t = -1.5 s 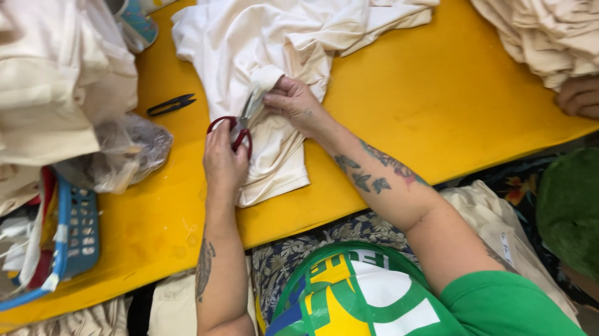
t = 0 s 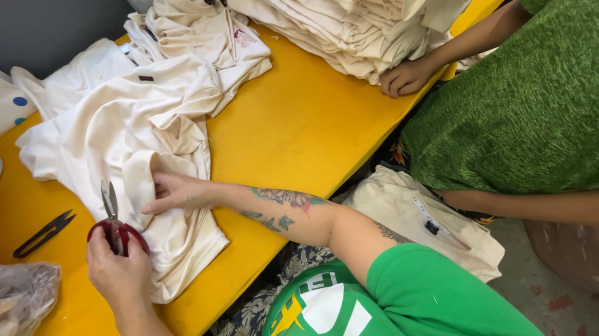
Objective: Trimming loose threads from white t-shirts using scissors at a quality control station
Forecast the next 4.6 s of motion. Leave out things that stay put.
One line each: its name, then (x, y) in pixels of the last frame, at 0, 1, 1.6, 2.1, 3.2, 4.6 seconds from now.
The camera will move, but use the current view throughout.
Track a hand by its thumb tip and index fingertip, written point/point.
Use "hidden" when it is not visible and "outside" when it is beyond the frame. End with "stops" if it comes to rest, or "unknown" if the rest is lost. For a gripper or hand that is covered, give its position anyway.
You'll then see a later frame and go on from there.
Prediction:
right hand: (141, 212)/(133, 196) (139, 216)/(154, 219) (137, 204)/(137, 212) (140, 199)/(132, 210) (146, 218)/(141, 219) (141, 208)/(136, 215)

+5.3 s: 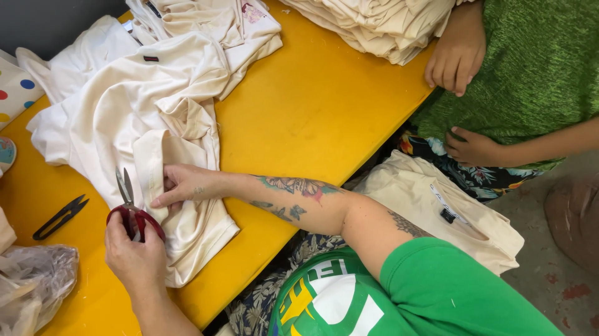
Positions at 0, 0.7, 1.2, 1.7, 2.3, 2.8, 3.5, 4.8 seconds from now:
red-handled scissors: (129, 206) (141, 209) (141, 208) (133, 213) (130, 210) (140, 206) (145, 203) (132, 209)
left hand: (144, 223)/(117, 211) (152, 223)/(129, 211) (153, 224)/(131, 212) (145, 223)/(127, 214) (142, 218)/(123, 210) (146, 224)/(127, 211) (156, 216)/(132, 204) (141, 230)/(122, 214)
right hand: (149, 207)/(145, 198) (315, 96)/(314, 91) (464, 165)/(445, 157) (487, 165)/(476, 154) (457, 184)/(465, 191) (242, 206)/(261, 203) (232, 219)/(254, 208) (260, 69)/(279, 81)

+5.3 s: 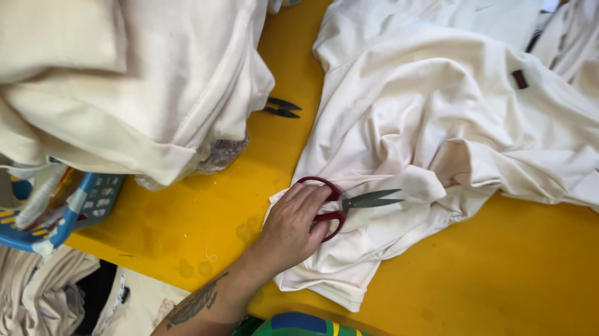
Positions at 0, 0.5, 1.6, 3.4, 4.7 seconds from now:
red-handled scissors: (344, 204) (332, 196) (231, 213) stops
cream t-shirt with pink logo: (431, 131) (431, 131) (378, 197) (473, 224) (461, 230)
left hand: (327, 216)/(336, 189) (321, 213)/(316, 187) (241, 258)/(246, 240) (299, 274)/(309, 254) (253, 196)/(267, 188)

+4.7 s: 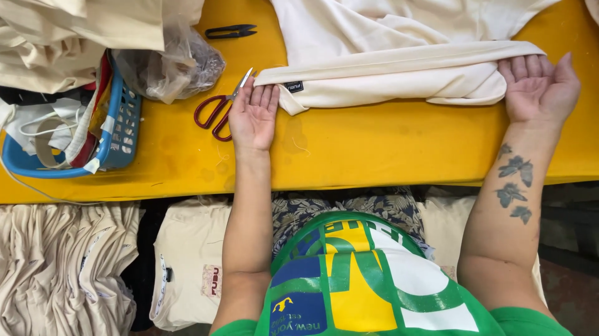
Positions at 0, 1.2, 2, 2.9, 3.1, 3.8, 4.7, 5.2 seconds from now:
cream t-shirt with pink logo: (398, 42) (382, 95) (385, 113) (491, 191) (384, 119) (367, 125) (342, 128) (341, 126)
left hand: (242, 87)/(251, 79) (251, 207)/(266, 173) (194, 176)/(209, 137) (413, 139)/(437, 114) (285, 105)/(290, 93) (451, 89)/(449, 58) (389, 92)/(377, 87) (342, 102)/(335, 106)
right hand: (568, 51)/(550, 78) (515, 208)/(504, 183) (541, 101)/(554, 94) (456, 12)/(450, 8) (440, 41)/(430, 33) (544, 77)/(560, 80) (483, 64)/(477, 56) (409, 120)/(411, 98)

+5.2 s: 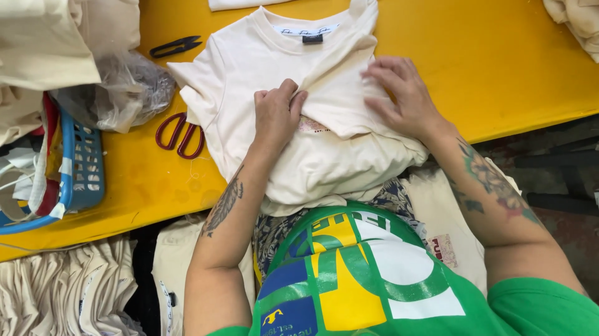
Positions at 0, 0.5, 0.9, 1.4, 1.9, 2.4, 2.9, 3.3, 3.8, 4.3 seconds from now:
cream t-shirt with pink logo: (304, 117) (303, 120) (304, 120) (305, 121) (298, 115) (294, 112) (314, 106) (310, 111) stops
left hand: (301, 92)/(295, 98) (309, 93)/(301, 95) (307, 91)/(299, 95) (304, 92)/(298, 96) (309, 89)/(303, 100) (310, 103)/(309, 98) (241, 103)/(238, 106) (189, 225)/(189, 223) (211, 228)/(203, 214) (176, 137)/(168, 125)
right hand: (367, 97)/(364, 75) (370, 176)/(373, 176) (379, 143)/(384, 132) (393, 168)/(389, 166) (428, 67)/(422, 42) (328, 91)/(323, 77) (312, 68)/(307, 45) (271, 87)/(267, 72) (290, 128)/(291, 123) (240, 66)/(233, 44)

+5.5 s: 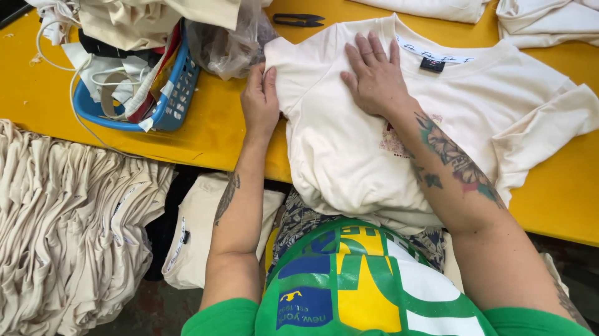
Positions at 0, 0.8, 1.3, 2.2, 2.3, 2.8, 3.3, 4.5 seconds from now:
red-handled scissors: (284, 103) (284, 103) (284, 103) (287, 86) (286, 86) (328, 136) (341, 131) (338, 135)
cream t-shirt with pink logo: (398, 131) (419, 137) (425, 137) (427, 139) (431, 140) (428, 136) (428, 133) (428, 131)
left hand: (269, 71)/(270, 68) (353, 81)/(360, 76) (378, 91)/(376, 87) (276, 108)/(268, 91) (277, 111)/(268, 96) (306, 131)/(321, 117) (326, 133)/(331, 112) (321, 142)/(326, 116)
right hand: (342, 70)/(347, 42) (431, 90)/(441, 68) (446, 101)/(454, 91) (391, 131)/(397, 127) (393, 131)/(399, 127) (389, 133)/(403, 119) (388, 134)/(401, 117) (390, 133)/(403, 111)

